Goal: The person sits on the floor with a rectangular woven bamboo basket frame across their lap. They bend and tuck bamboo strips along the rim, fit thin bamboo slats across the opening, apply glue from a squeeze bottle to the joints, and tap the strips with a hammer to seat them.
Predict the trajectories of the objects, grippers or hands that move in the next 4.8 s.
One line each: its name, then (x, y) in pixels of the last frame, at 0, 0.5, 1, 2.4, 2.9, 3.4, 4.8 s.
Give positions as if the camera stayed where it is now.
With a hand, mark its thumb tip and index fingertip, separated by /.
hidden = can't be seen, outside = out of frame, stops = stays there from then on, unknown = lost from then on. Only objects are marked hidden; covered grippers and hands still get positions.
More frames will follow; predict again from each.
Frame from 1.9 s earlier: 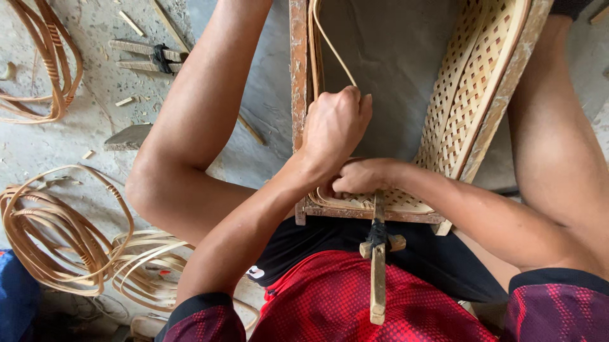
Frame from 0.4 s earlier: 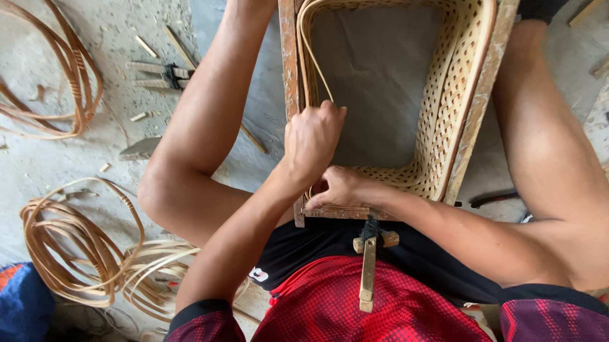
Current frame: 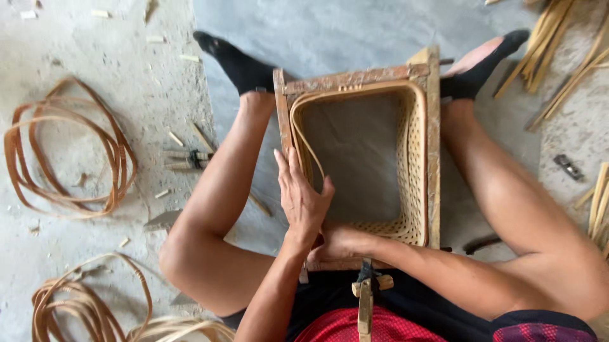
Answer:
woven basket in wooden frame: (358, 166) (358, 170) (363, 172) hidden (360, 158) (345, 164) (357, 178)
bamboo rim hoop: (312, 154) (313, 151) (313, 145) hidden (311, 172) (299, 166) (322, 177)
long knife with wooden handle: hidden hidden hidden (528, 232) hidden hidden outside
left hand: (329, 177)/(291, 148) (330, 180)/(312, 156) (325, 178)/(318, 155) unknown
right hand: (313, 260)/(310, 242) (310, 124)/(318, 108) (306, 102)/(310, 81) (495, 273)/(512, 272) (425, 114)/(426, 95) (417, 116)/(415, 95) (423, 114)/(461, 59)

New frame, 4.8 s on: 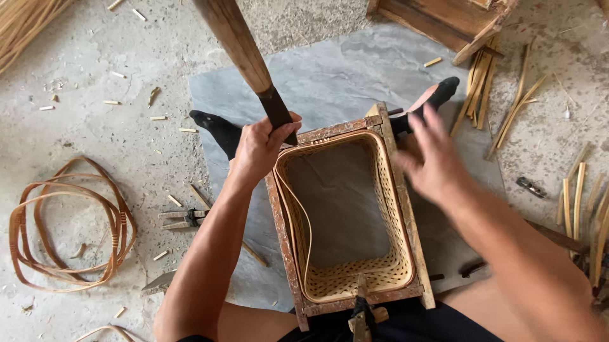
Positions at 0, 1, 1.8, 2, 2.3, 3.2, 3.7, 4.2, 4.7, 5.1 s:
woven basket in wooden frame: (344, 217) (341, 214) (347, 218) (346, 218) (344, 218) (341, 217) (347, 222) (336, 208) (343, 192) (342, 168)
bamboo rim hoop: (306, 220) (306, 220) (306, 220) (306, 220) (306, 220) (306, 220) (306, 220) (303, 215) (305, 204) (306, 190)
long knife with wooden handle: (262, 84) (232, 76) (334, 98) (325, 59) (321, 48) (383, 56) (458, 124) (508, 168) (545, 204) (545, 204)
left hand: (291, 127)/(292, 120) (264, 117)/(268, 115) (341, 130)/(342, 126) (334, 108)/(336, 107) (328, 96)/(331, 96) (376, 95)/(379, 95) (412, 169)/(414, 163) (315, 224)/(267, 204) (202, 125)/(227, 101) (184, 124)/(193, 108)
right hand: (389, 157)/(409, 113) (384, 192)/(401, 156) (384, 198)/(402, 160) (385, 198)/(402, 160) (386, 198)/(401, 160) (384, 201)/(399, 164) (485, 206)/(480, 178) (502, 193)/(510, 189) (391, 147)/(397, 131) (386, 143)/(395, 125)

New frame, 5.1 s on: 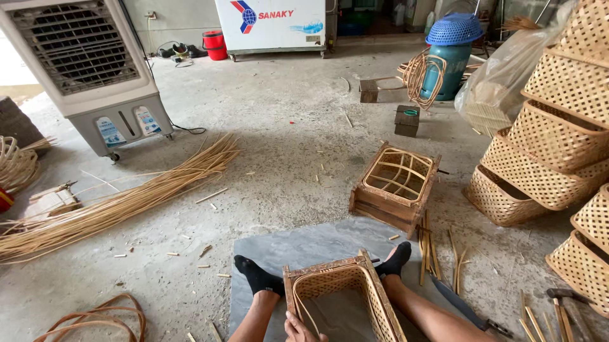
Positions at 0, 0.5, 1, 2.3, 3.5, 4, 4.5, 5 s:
woven basket in wooden frame: (338, 304) (337, 302) (337, 311) outside outside outside stops
bamboo rim hoop: (311, 321) (310, 319) (312, 330) outside outside outside outside outside
left hand: (239, 258)/(242, 254) (237, 257)/(240, 253) (242, 255)/(243, 248) outside outside outside/(280, 330) (379, 335)/outside (376, 330)/outside
right hand: (367, 286)/(372, 276) (364, 281)/(369, 269) (367, 278)/(372, 265) (358, 284)/(372, 261) (373, 289)/(380, 268) outside (363, 288)/(378, 266) (362, 287)/(374, 263)

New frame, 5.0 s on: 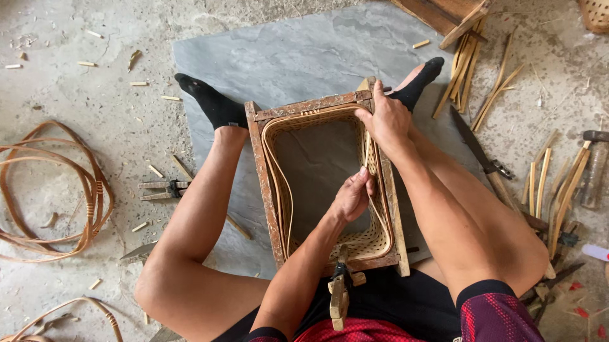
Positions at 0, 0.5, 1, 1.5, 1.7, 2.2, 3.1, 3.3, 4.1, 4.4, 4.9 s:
woven basket in wooden frame: (325, 185) (325, 173) (322, 150) (321, 148) (320, 149) (324, 186) (321, 177) (322, 179) (324, 190) (323, 151) (325, 146)
bamboo rim hoop: (289, 190) (280, 166) (281, 162) (281, 163) (281, 163) (284, 177) (281, 183) (281, 183) (281, 180) (282, 169) (283, 165)
left hand: (364, 167)/(369, 186) (253, 132)/(226, 113) (167, 82)/(176, 65) (169, 77)/(177, 58) (171, 78)/(192, 60) (289, 174)/(246, 153) (287, 191)/(250, 169) (288, 192)/(251, 171) (245, 137)/(221, 123) (181, 87)/(184, 74) (180, 86)/(188, 74)
right hand: (357, 114)/(380, 80) (357, 117)/(375, 84) (364, 118)/(374, 84) (423, 132)/(437, 105) (374, 120)/(381, 96) (339, 192)/(341, 180) (334, 262)/(337, 255) (336, 262)/(339, 256) (313, 216)/(314, 211) (359, 125)/(361, 123) (359, 119)/(360, 119)

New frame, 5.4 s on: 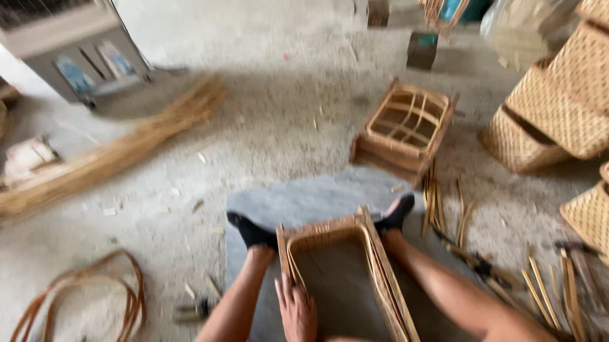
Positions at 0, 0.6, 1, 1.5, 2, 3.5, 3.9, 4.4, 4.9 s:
woven basket in wooden frame: (341, 283) (341, 300) (340, 303) (340, 295) stops
bamboo rim hoop: (302, 283) (304, 297) (301, 293) (305, 308) (300, 297) (301, 285) (305, 294) (304, 295) (312, 295)
left hand: (231, 211)/(251, 199) (312, 304)/(294, 288) (306, 304)/(301, 301) (269, 301)/(266, 291) (306, 306)/(273, 287) (305, 293)/(279, 281) (306, 306)/(278, 285) stops
right hand: (352, 239)/(353, 241) (293, 249)/(293, 252) (285, 241)/(285, 240) (430, 269)/(429, 269) outside outside outside outside outside

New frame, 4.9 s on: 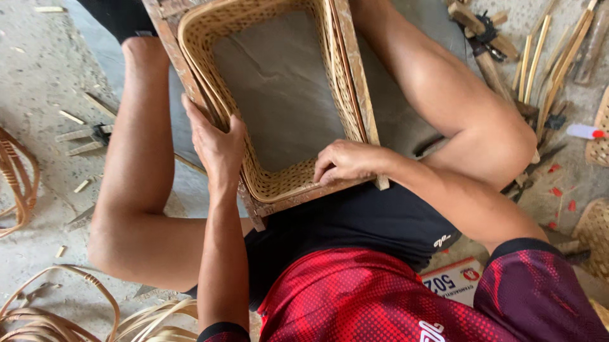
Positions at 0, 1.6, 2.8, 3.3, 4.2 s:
woven basket in wooden frame: (276, 90) (243, 81) (268, 53) (282, 84) (275, 89)
bamboo rim hoop: (228, 106) (224, 122) (224, 122) (224, 122) (243, 117)
thin bamboo slat: (567, 52) (588, 93) (359, 76) (371, 36) (329, 93)
left hand: (234, 118)/(180, 96) (121, 48)/(115, 36) outside (314, 160)/(309, 146) (328, 200)/(318, 185)
right hand: (323, 186)/(317, 181) (538, 136)/(537, 133) outside outside (314, 29)/outside

